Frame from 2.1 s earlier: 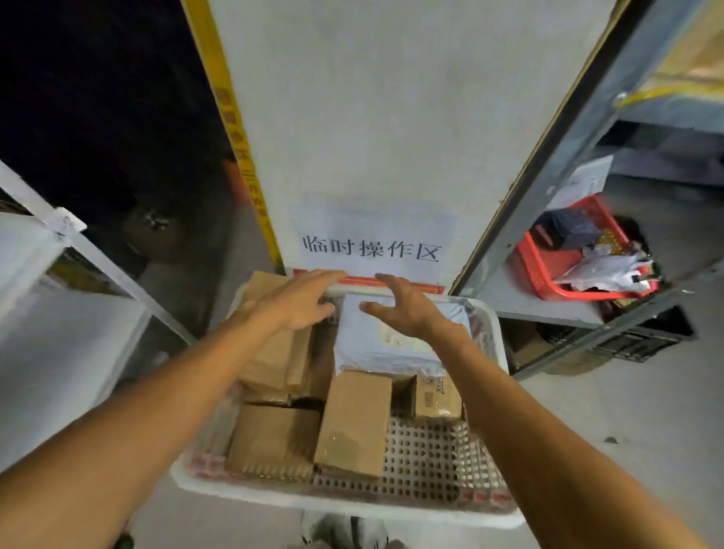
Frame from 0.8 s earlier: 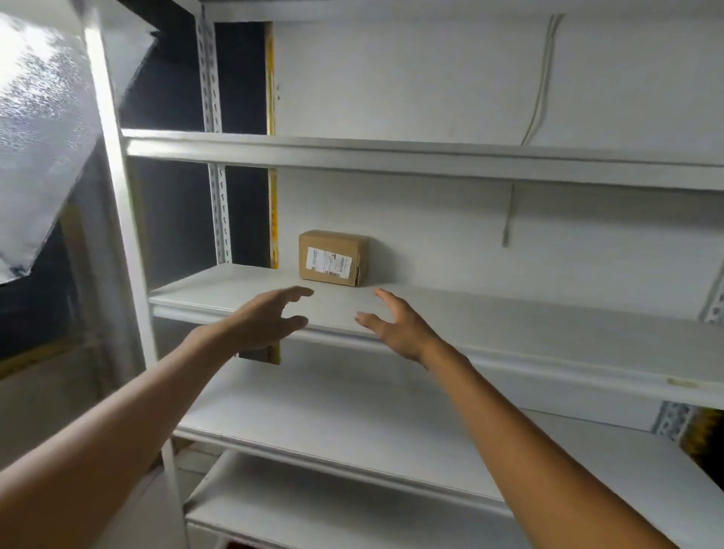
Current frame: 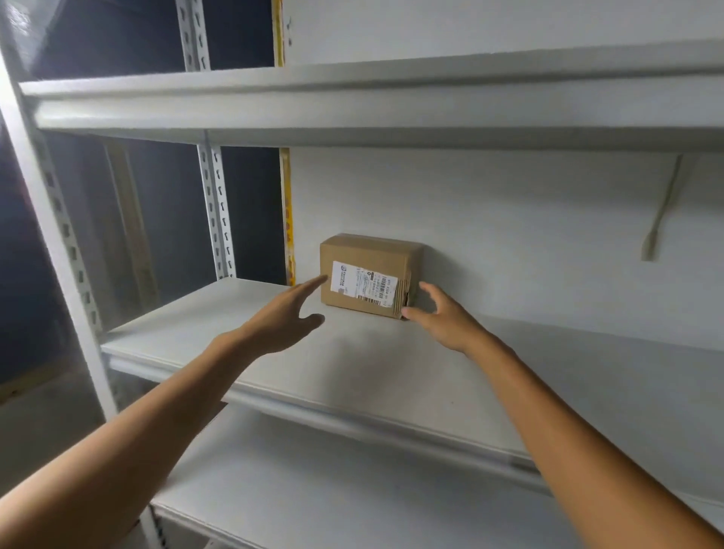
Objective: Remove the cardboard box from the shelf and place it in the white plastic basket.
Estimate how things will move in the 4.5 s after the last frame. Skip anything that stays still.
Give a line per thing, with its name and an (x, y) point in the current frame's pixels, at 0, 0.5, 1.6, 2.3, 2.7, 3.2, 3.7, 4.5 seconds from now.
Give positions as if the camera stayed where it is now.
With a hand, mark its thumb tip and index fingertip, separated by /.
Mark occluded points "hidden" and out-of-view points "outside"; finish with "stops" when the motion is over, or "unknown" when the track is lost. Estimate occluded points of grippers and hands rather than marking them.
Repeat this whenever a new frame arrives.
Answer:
cardboard box with torn edge: (371, 276) (366, 274) (405, 301) outside outside hidden hidden hidden
left hand: (324, 313)/(326, 269) (324, 288)/(326, 260) (362, 303)/(361, 272) (624, 401)/(642, 364) outside unknown
right hand: (401, 307)/(418, 279) (402, 278)/(422, 262) (430, 306)/(453, 302) outside unknown

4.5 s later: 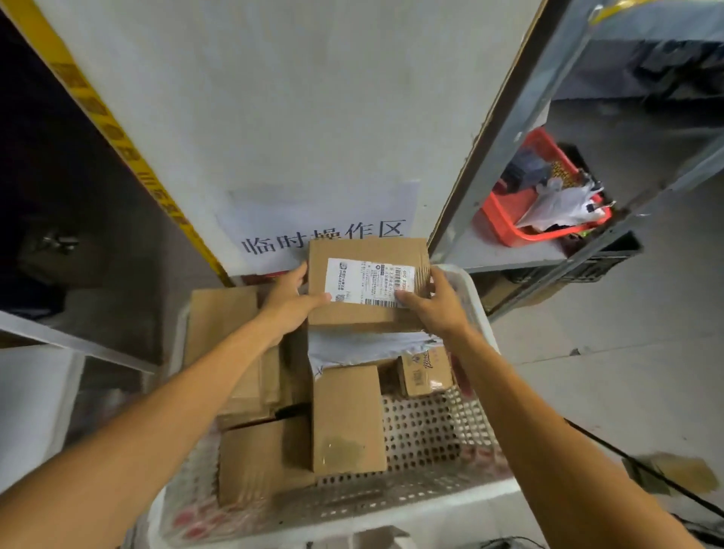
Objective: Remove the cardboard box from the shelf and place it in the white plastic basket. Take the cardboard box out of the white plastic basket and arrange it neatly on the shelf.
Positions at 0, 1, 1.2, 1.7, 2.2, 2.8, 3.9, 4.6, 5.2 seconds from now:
cardboard box with torn edge: (369, 283) (364, 305) (351, 301) (351, 301) (351, 301) (351, 301) (351, 301) hidden hidden
cardboard box labeled A-2: (224, 345) (224, 345) (224, 345) (224, 345) (222, 347) (162, 331) hidden hidden hidden
left hand: (330, 297)/(321, 260) (289, 355)/(283, 316) (215, 380)/(212, 335) (158, 382)/(161, 346) (202, 370)/(185, 338) (102, 370)/(100, 327) unknown
right hand: (397, 292)/(413, 274) (377, 329)/(394, 302) (302, 369)/(319, 322) (226, 362)/(231, 341) (225, 351)/(243, 340) (170, 355)/(190, 324) unknown

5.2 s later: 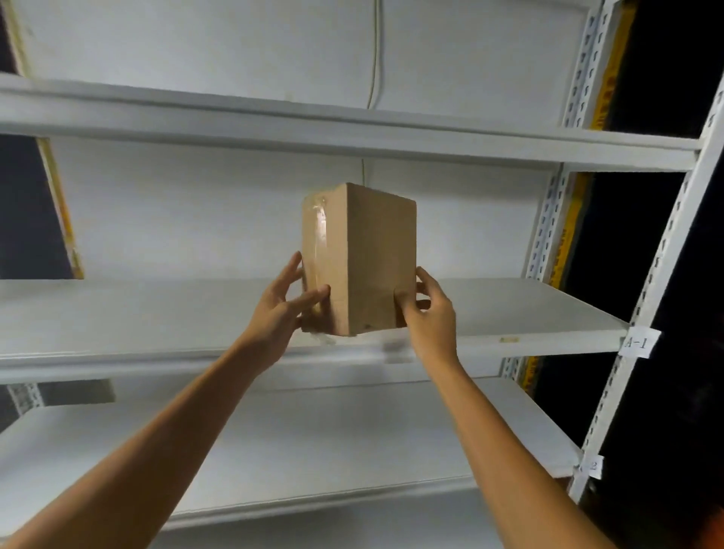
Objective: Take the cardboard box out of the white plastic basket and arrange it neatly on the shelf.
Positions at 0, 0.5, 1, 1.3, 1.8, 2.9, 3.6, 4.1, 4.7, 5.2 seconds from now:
cardboard box labeled A-2: (359, 259) (299, 241) (278, 228) (292, 238) (310, 242) (300, 246) stops
left hand: (327, 286)/(310, 250) (282, 268)/(276, 233) (271, 261)/(263, 230) (274, 286)/(280, 240) (302, 261)/(294, 249) (279, 263)/(273, 233) (272, 275)/(279, 262) (438, 334)/(453, 313) outside outside
right hand: (398, 285)/(412, 267) (312, 265)/(341, 231) (264, 257)/(312, 217) (276, 275)/(321, 227) (317, 257)/(339, 230) (311, 260)/(325, 241) (321, 275)/(328, 270) (461, 338)/(482, 319) outside outside

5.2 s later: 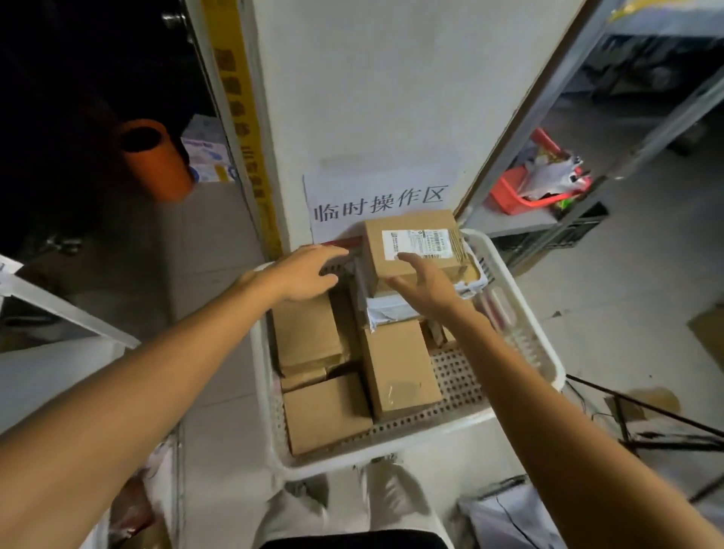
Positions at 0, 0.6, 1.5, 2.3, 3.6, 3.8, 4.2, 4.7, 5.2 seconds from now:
cardboard box with torn edge: (414, 251) (421, 243) (421, 277) outside hidden hidden hidden hidden hidden
left hand: (337, 275)/(347, 247) (397, 266)/(389, 231) (388, 302)/(364, 273) outside unknown
right hand: (386, 276)/(399, 255) (443, 252)/(454, 238) (457, 275)/(458, 263) (82, 207)/(105, 119) unknown

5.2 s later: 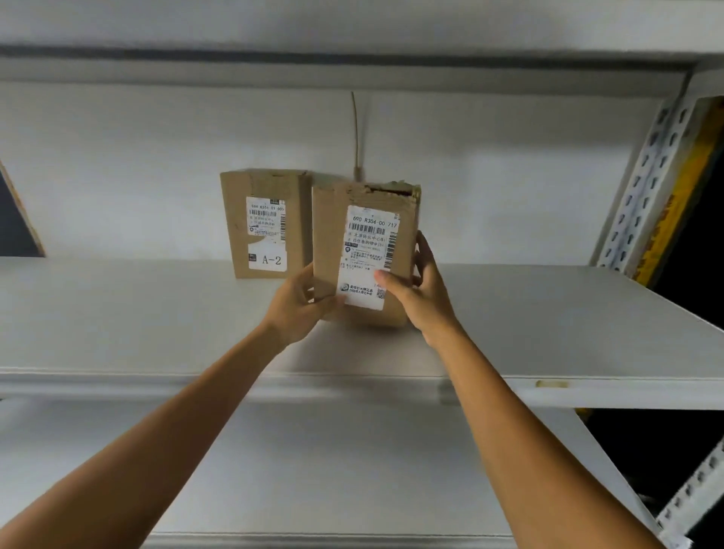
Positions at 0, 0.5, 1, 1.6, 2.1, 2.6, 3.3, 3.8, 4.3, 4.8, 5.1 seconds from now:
cardboard box with torn edge: (364, 252) (359, 234) (347, 223) (341, 225) stops
left hand: (344, 301)/(341, 273) (332, 274)/(351, 237) (328, 276)/(339, 232) (341, 289)/(357, 244) (479, 369)/(500, 341) outside unknown
right hand: (374, 274)/(409, 233) (367, 251)/(391, 227) (354, 239)/(375, 222) (371, 272)/(395, 247) (513, 376)/(549, 348) unknown

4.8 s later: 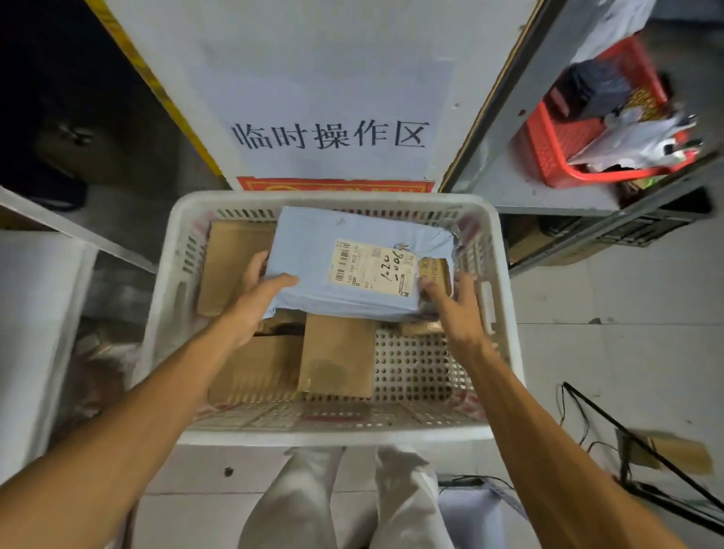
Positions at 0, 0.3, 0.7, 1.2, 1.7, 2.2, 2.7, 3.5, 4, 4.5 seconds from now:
light blue plastic mailer parcel: (362, 265) (255, 239) outside hidden hidden hidden hidden hidden hidden hidden
left hand: (295, 276)/(284, 256) (165, 250)/(150, 219) outside unknown
right hand: (424, 281)/(436, 275) (360, 251)/(372, 262) (190, 222)/(200, 209) outside unknown

